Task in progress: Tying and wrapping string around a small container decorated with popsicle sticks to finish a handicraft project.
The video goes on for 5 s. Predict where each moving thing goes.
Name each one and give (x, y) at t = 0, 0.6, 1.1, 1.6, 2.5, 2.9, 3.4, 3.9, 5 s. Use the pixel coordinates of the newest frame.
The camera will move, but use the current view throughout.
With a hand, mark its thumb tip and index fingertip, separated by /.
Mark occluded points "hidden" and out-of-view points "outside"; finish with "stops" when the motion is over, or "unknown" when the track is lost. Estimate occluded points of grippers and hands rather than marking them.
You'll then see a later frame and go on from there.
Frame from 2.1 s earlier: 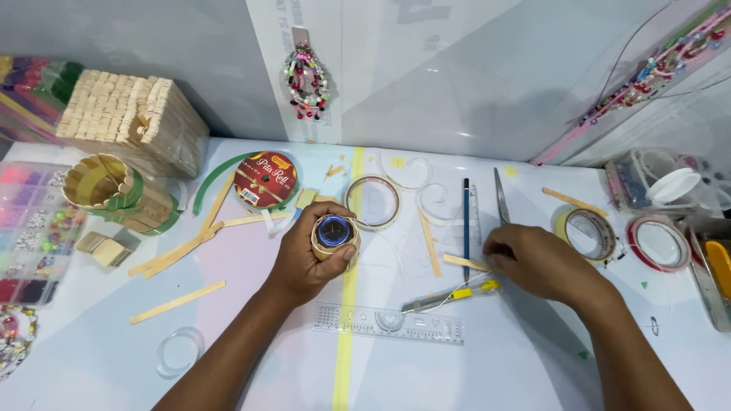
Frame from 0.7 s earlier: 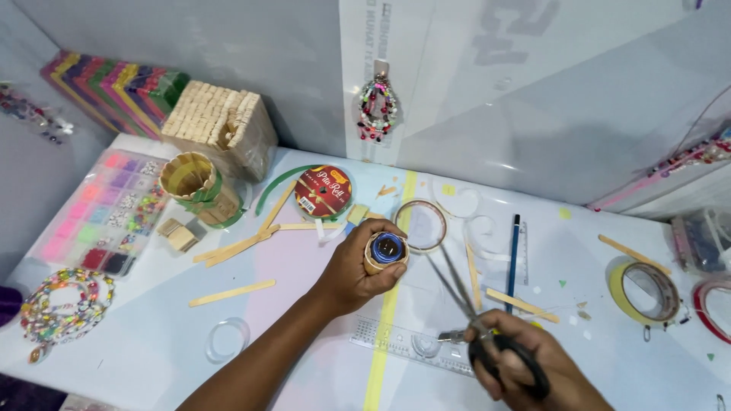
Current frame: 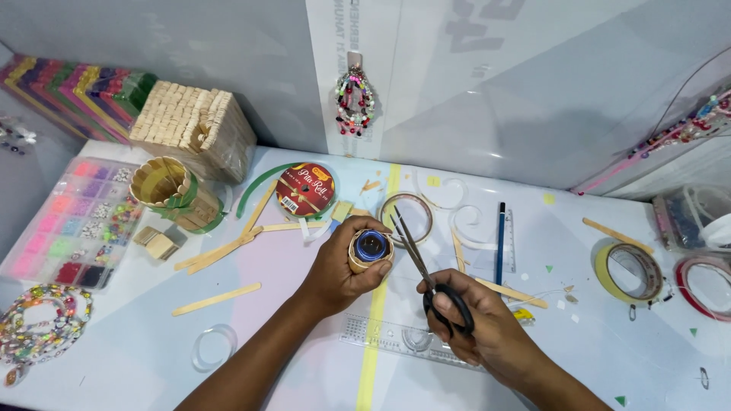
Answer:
black-handled scissors: (431, 283) (437, 278) (444, 280) (451, 276) (481, 261) (484, 272) (491, 280) stops
right hand: (437, 293)/(420, 294) (439, 292)/(425, 289) (434, 301)/(426, 294) (436, 297)/(428, 291) (457, 286)/(463, 268) (505, 280)/(494, 263) (394, 244)/(395, 229) (402, 233)/(403, 236) (391, 225)/(393, 232)

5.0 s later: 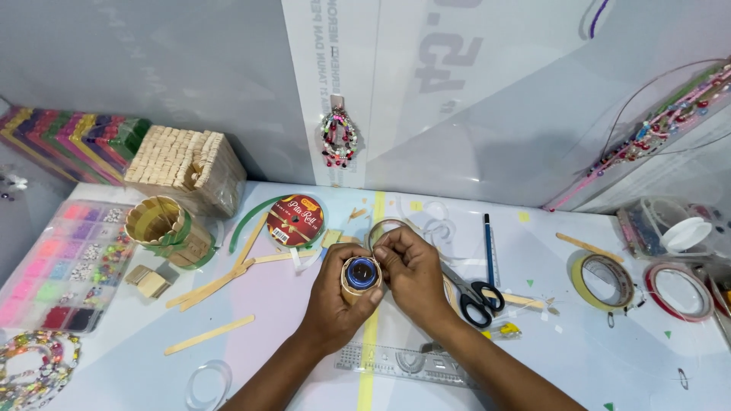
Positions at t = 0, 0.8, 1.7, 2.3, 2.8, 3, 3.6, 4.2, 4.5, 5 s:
small bottle covered with popsicle sticks: (361, 279) (357, 285) (369, 312) (374, 325) (372, 322) (372, 319) (376, 311) (380, 315) (379, 317) (381, 324)
thin white string: (375, 257) (370, 256) (373, 288) (382, 296) (379, 294) (377, 290) (374, 278) (381, 285) (384, 287) (381, 273)
left hand: (379, 290)/(368, 257) (347, 251)/(366, 250) (361, 288)/(371, 281) (376, 293)/(378, 288) (377, 287)/(379, 290) (372, 279)/(378, 285) (351, 270)/(359, 273) (349, 277)/(359, 282) (351, 279)/(361, 281) (369, 277)/(376, 286)
right hand: (376, 248)/(378, 254) (375, 250)/(372, 250) (388, 276)/(384, 280) (393, 283)/(385, 286) (391, 282)/(385, 286) (389, 282)/(386, 284) (395, 276)/(392, 278) (402, 278)/(407, 283) (403, 275)/(407, 275) (387, 275)/(390, 279)

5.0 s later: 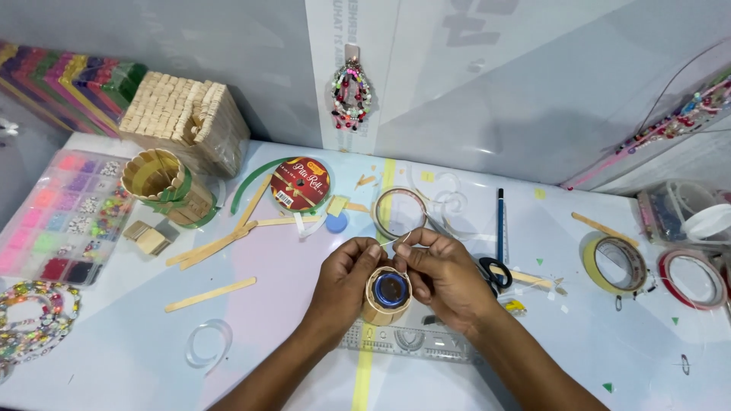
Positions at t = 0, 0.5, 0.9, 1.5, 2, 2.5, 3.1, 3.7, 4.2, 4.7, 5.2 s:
thin white string: (389, 244) (386, 241) (385, 239) (392, 255) (396, 259) (392, 260) (392, 257) (390, 267) stops
left hand: (377, 247)/(383, 257) (375, 246)/(382, 252) (368, 247)/(375, 250) (387, 255)/(387, 263) (392, 261)/(390, 260) (386, 259)/(383, 261) (388, 257)/(383, 255) (382, 262)/(383, 238) (382, 262)/(376, 236) (377, 265)/(387, 244) (387, 263)/(395, 258)
right hand: (397, 247)/(399, 251) (396, 251)/(391, 238) (397, 251)/(391, 243) (396, 251)/(386, 248) (395, 251)/(389, 252) (394, 252)/(388, 256) (390, 252)/(389, 264) (394, 254)/(386, 260) (393, 269)/(393, 263) (402, 264)/(398, 260) (401, 265)/(399, 257)

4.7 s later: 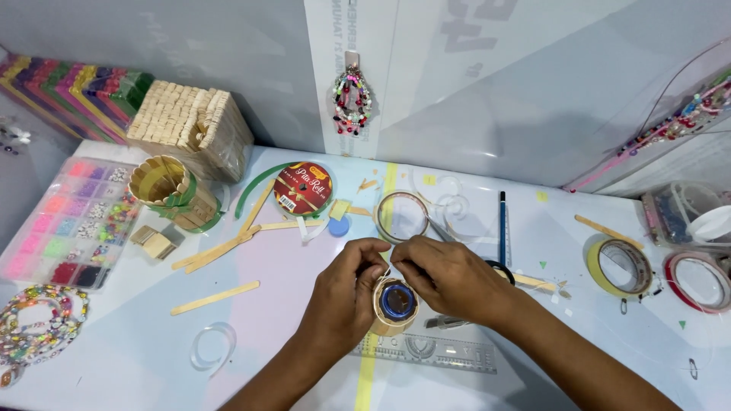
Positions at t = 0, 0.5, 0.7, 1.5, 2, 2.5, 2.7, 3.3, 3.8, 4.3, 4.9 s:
small bottle covered with popsicle sticks: (394, 307) (392, 306) (393, 308) (394, 308) (399, 310) (399, 308) (403, 291) (402, 317) (404, 279) (407, 291) (416, 301)
thin white string: (387, 272) (390, 269) (390, 270) (389, 270) (390, 273) (390, 277) (395, 258) (395, 291) (397, 260) (403, 277) (411, 288)
left hand: (376, 267)/(385, 247) (386, 265)/(394, 261) (388, 266)/(389, 270) (385, 268)/(386, 268) (375, 279)/(372, 280) (373, 276)/(380, 274) (373, 263)/(379, 260) (366, 299)/(370, 296) (371, 266)/(372, 258) (376, 281)/(380, 276) (388, 290)/(389, 284)
right hand: (400, 266)/(397, 263) (400, 267)/(397, 260) (397, 270)/(395, 261) (396, 265)/(390, 261) (408, 273)/(409, 271) (427, 275)/(422, 271) (429, 262)/(424, 254) (428, 294)/(423, 288) (430, 258)/(423, 254) (431, 273)/(427, 272) (433, 271)/(432, 273)

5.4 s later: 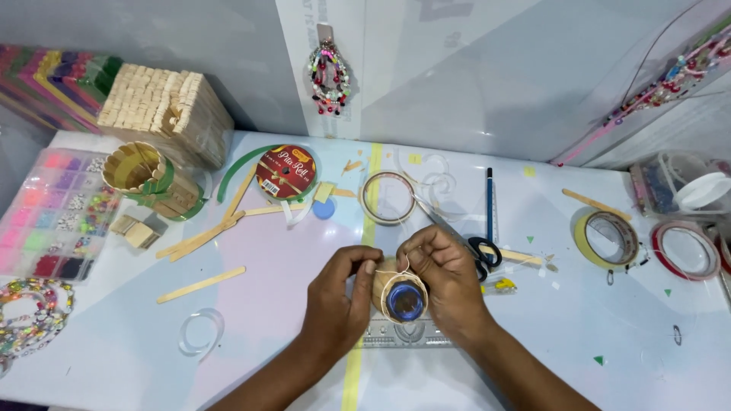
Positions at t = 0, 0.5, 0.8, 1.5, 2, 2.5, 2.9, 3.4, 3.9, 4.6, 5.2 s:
small bottle covered with popsicle sticks: (401, 292) (399, 296) (397, 297) (393, 301) stops
left hand: (369, 265)/(376, 254) (373, 274)/(387, 264) (381, 267)/(383, 276) (373, 274)/(370, 285) (349, 279)/(370, 274) (366, 283)/(371, 281) (361, 280)/(367, 285) (366, 284)/(377, 273) (370, 283)/(372, 279) (362, 286)/(372, 275) (369, 284)/(377, 279)

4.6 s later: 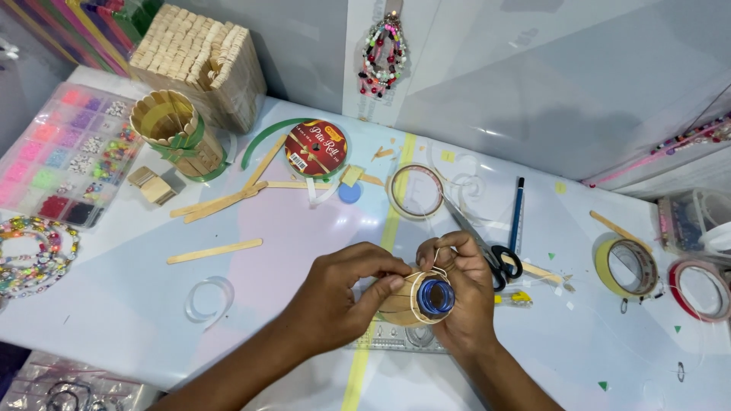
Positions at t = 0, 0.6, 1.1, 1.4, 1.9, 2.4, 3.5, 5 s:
small bottle covered with popsicle sticks: (418, 299) (419, 298) (422, 299) (421, 297) (422, 293) (426, 285) (417, 295) (424, 294)
thin white string: (435, 267) (435, 267) (434, 267) (433, 266) (420, 263) (420, 256) (418, 283) (430, 295)
left hand: (398, 281)/(409, 271) (406, 280)/(412, 275) (396, 282)/(398, 279) (398, 278)/(396, 272) (389, 280)/(392, 271) (393, 272)/(392, 265) (381, 290)/(387, 280) (427, 274)/(415, 273)
right hand: (440, 250)/(439, 251) (442, 249)/(442, 251) (439, 250)/(441, 251) (441, 247)/(440, 249) (440, 253)/(438, 257) (448, 248)/(443, 252) (450, 264)/(450, 270) (427, 284)/(421, 282)

